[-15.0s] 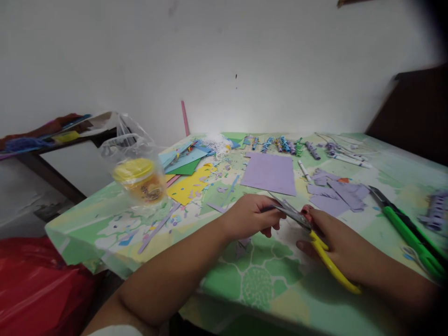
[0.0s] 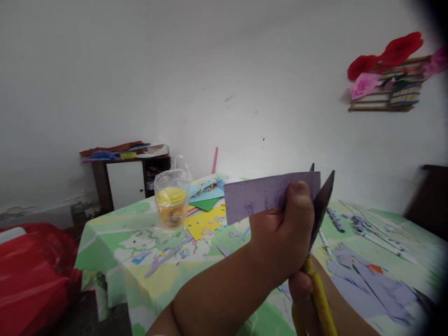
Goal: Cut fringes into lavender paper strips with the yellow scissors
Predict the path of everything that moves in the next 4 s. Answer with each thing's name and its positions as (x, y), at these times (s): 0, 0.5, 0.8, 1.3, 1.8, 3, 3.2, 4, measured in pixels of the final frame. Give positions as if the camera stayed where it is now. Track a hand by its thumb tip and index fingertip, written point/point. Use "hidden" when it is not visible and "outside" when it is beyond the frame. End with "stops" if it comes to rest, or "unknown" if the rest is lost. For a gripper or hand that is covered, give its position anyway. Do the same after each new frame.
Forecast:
scissors with yellow and red handles: hidden (332, 225) (362, 251) (337, 297) (332, 310) (342, 335) outside outside
lavender paper strip: (270, 194) (312, 183) (304, 209) (289, 251) (281, 268) (283, 280) (283, 277) (285, 288)
left hand: (308, 182)/(301, 214) (352, 217)/(339, 239) (326, 203)/(306, 190) (296, 265)/(292, 271) (292, 277)/(293, 288) (297, 296)/(296, 311) (294, 293)/(295, 304) (291, 302)/(295, 320)

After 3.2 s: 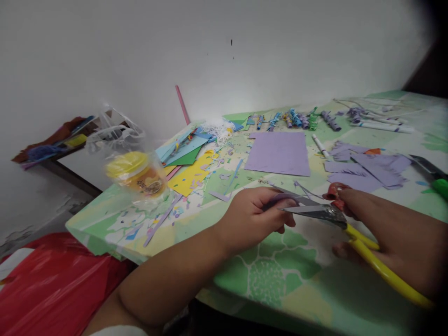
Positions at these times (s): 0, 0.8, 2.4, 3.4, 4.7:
scissors with yellow and red handles: (344, 223) (340, 230) (340, 226) (338, 234) (341, 238)
lavender paper strip: (280, 200) (284, 210) (284, 205) (284, 209) (285, 216)
left hand: (295, 211)/(297, 221) (292, 221)/(298, 236) (297, 220)/(293, 235) (289, 222)/(293, 238) (296, 230)/(299, 248)
right hand: (330, 238)/(321, 201) (330, 248)/(317, 206) (322, 244)/(322, 211) (325, 252)/(315, 219) (329, 253)/(320, 214)

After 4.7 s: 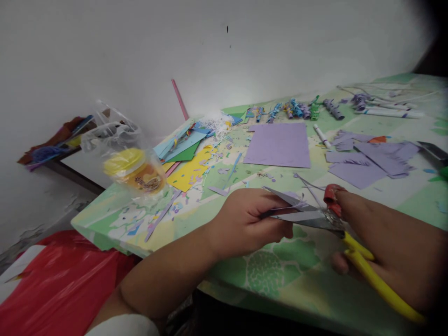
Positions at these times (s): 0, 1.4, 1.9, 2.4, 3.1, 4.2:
scissors with yellow and red handles: (341, 230) (337, 222) stops
lavender paper strip: (281, 208) (279, 199) (283, 201) (282, 200) (280, 199) (275, 193)
left hand: (293, 222)/(296, 240) (285, 214)/(289, 230) (286, 218)/(287, 233) (291, 220)/(294, 224) (284, 213)/(288, 226) (281, 211)/(284, 219)

